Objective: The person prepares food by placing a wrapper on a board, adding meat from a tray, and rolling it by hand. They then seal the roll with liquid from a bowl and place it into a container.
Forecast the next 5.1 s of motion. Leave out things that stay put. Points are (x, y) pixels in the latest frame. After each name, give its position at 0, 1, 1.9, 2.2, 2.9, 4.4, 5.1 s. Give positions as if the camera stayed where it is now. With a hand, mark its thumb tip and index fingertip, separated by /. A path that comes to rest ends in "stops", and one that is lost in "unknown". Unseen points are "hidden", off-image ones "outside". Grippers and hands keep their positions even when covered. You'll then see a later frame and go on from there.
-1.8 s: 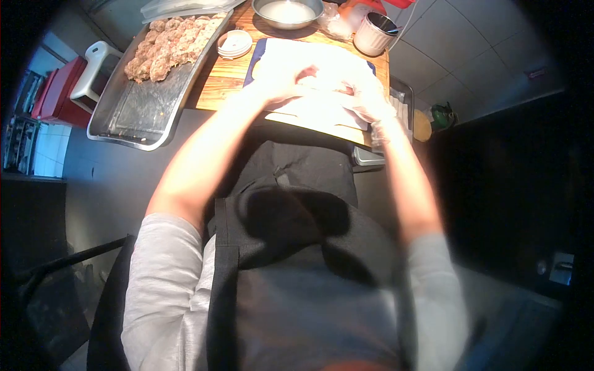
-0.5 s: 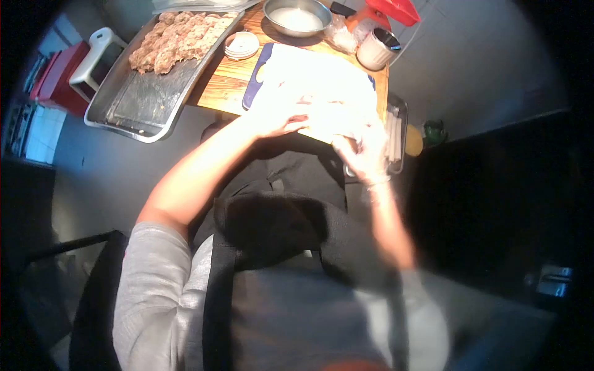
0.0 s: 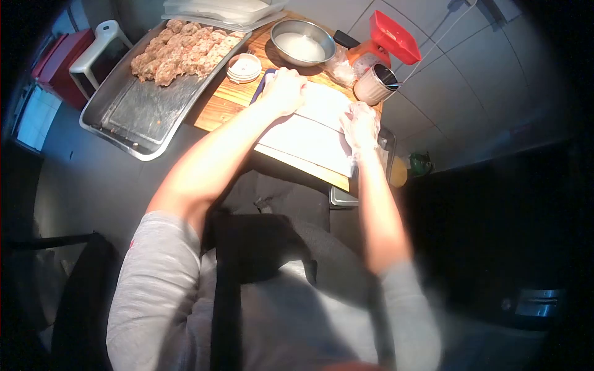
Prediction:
spring roll in white wrapper: (320, 108) (305, 113) (314, 116) (310, 115) (309, 113) (313, 121) (297, 137)
left hand: (302, 97)/(301, 88) (304, 92)/(317, 91) (319, 97)/(329, 94) (323, 100)/(332, 96) (326, 105)/(333, 100) (294, 121)/(294, 109) (275, 139)/(281, 126)
right hand: (345, 115)/(349, 108) (295, 120)/(301, 106) (340, 135)/(344, 123) (333, 130)/(336, 120) (325, 131)/(330, 116) (337, 141)/(340, 129) (315, 153)/(318, 145)

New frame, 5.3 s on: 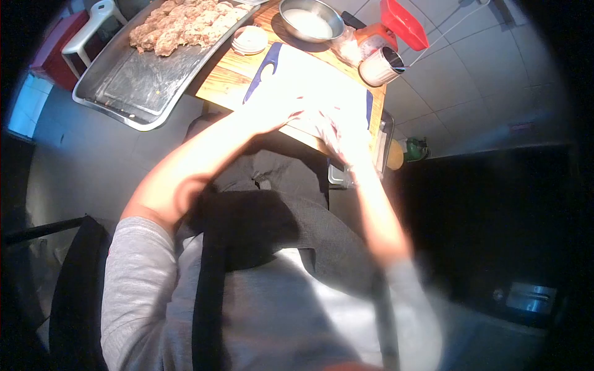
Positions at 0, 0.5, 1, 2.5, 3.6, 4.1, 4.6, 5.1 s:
spring roll in white wrapper: (308, 111) (307, 106) (305, 95) (300, 93) (322, 77) (330, 80) (324, 61) (338, 48)
left hand: (305, 116)/(309, 104) (310, 109)/(317, 97) (314, 117)/(316, 95) (311, 124)/(314, 103) (308, 75)/(306, 67) (331, 100)/(343, 77) (346, 82)/(339, 84) (366, 59)/(356, 53)
right hand: (323, 126)/(326, 116) (325, 114)/(329, 104) (332, 21)/(298, 19) (310, 92)/(302, 77) (332, 88)/(335, 84) (346, 96)/(353, 88) (313, 133)/(293, 131) (384, 62)/(393, 10)

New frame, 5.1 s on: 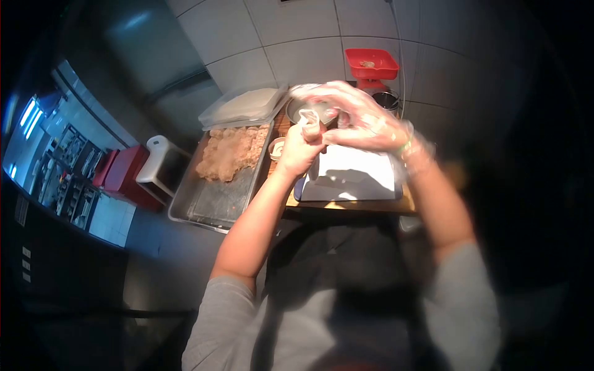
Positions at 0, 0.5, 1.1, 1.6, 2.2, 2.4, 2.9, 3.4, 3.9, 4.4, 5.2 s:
spring roll in white wrapper: (312, 141) (322, 153) (327, 155) (331, 155) (337, 150) (336, 137) (333, 146) (334, 142) (341, 141) (338, 143) (337, 171)
left hand: (332, 135)/(325, 135) (345, 134)/(339, 118) (350, 135)/(350, 122) (351, 134)/(353, 131) (351, 200)/(337, 154) (345, 153)/(316, 117) (363, 134)/(356, 124) (363, 129)/(358, 118) (367, 133)/(362, 128) (359, 136)/(355, 130) (313, 169)/(309, 149)
right hand: (329, 136)/(308, 102) (323, 125)/(317, 122) (328, 128)/(328, 120) (328, 144)/(337, 131) (333, 138)/(328, 132) (320, 146)/(324, 132) (338, 128)/(329, 118) (337, 133)/(334, 124) (348, 130)/(347, 123) (343, 146)/(340, 133) (362, 176)/(360, 156)

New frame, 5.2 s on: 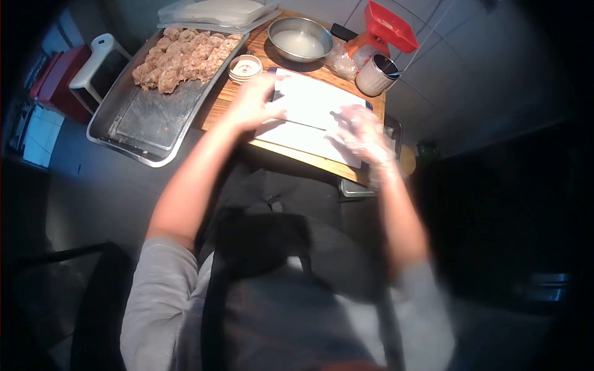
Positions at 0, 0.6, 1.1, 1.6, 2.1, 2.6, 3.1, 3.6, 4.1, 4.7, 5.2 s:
spring roll in white wrapper: (311, 117) (334, 126) (390, 157) (360, 137) (361, 136) hidden hidden hidden hidden hidden hidden
left hand: (284, 105)/(288, 79) (328, 105)/(335, 88) (288, 130)/(297, 105) (294, 129)/(294, 105) (294, 129)/(294, 104) (279, 113)/(278, 95) (277, 115)/(273, 101) (275, 115)/(271, 102) (276, 116)/(273, 103) (276, 116)/(272, 103) (276, 114)/(281, 100)
right hand: (338, 132)/(342, 110) (318, 144)/(318, 109) (383, 154)/(389, 153) (359, 137)/(362, 132) (359, 137)/(368, 133) (407, 144)/(422, 139) (385, 126)/(403, 118) (390, 128)/(402, 122) (384, 127)/(393, 118) (388, 126)/(389, 117) (377, 133)/(390, 119)

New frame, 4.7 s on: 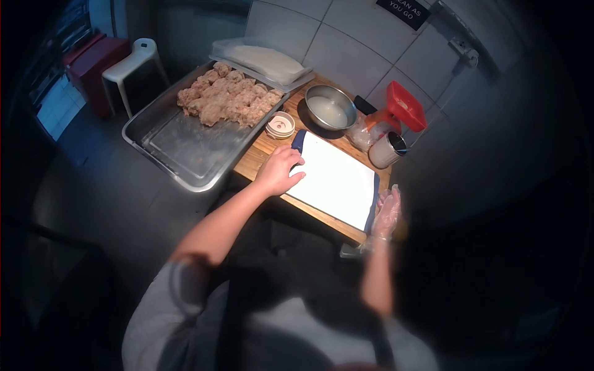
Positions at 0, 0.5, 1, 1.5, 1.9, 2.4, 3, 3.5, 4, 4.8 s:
thin white wrapper sheet: (265, 63) (265, 63) (265, 63) (273, 64) (302, 31) (324, 166) (364, 151) (328, 185) (308, 178) (325, 180)
portion of ground meat: (211, 115) (211, 115) (211, 115) (211, 115) (211, 115) (211, 115) (211, 115) (211, 115) (211, 115) (209, 130)
left hand: (301, 175)/(300, 162) (307, 174)/(315, 163) (273, 57)/(277, 46) (272, 40)/(266, 39) outside (330, 105)/(324, 99) (322, 140)/(332, 137) (288, 195)/(301, 185) (300, 183)/(301, 170) (303, 182)/(308, 171)
right hand: (392, 196)/(392, 188) (383, 202)/(395, 190) (362, 216)/(371, 199) (361, 215)/(370, 200) (360, 213)/(378, 198) (355, 174)/(349, 153) (402, 186)/(403, 172) (360, 228)/(357, 211) (225, 129)/(219, 105) (208, 141)/(200, 128)

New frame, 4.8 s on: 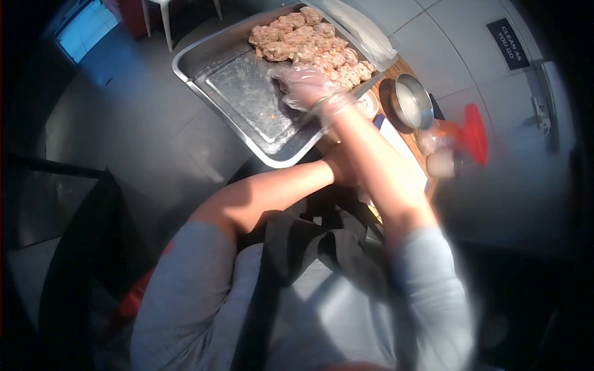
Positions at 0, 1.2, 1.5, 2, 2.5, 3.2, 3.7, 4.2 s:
portion of ground meat: (286, 83) (394, 193) (390, 194) (392, 196) (391, 192) (399, 195) (409, 205) (404, 206)
left hand: (376, 177)/(381, 165) (399, 201)/(414, 177) (385, 196)/(401, 178) (389, 198)/(391, 193) (384, 191)/(392, 176) (391, 200)/(409, 182) (409, 217)/(415, 210) (400, 209)/(404, 204)
right hand: (286, 97)/(277, 78) (396, 206)/(405, 187) (397, 210)/(400, 198) (403, 208)/(407, 200) (403, 202)/(407, 190) (411, 210)/(413, 200) (416, 221)/(420, 214) (415, 219)/(419, 212)

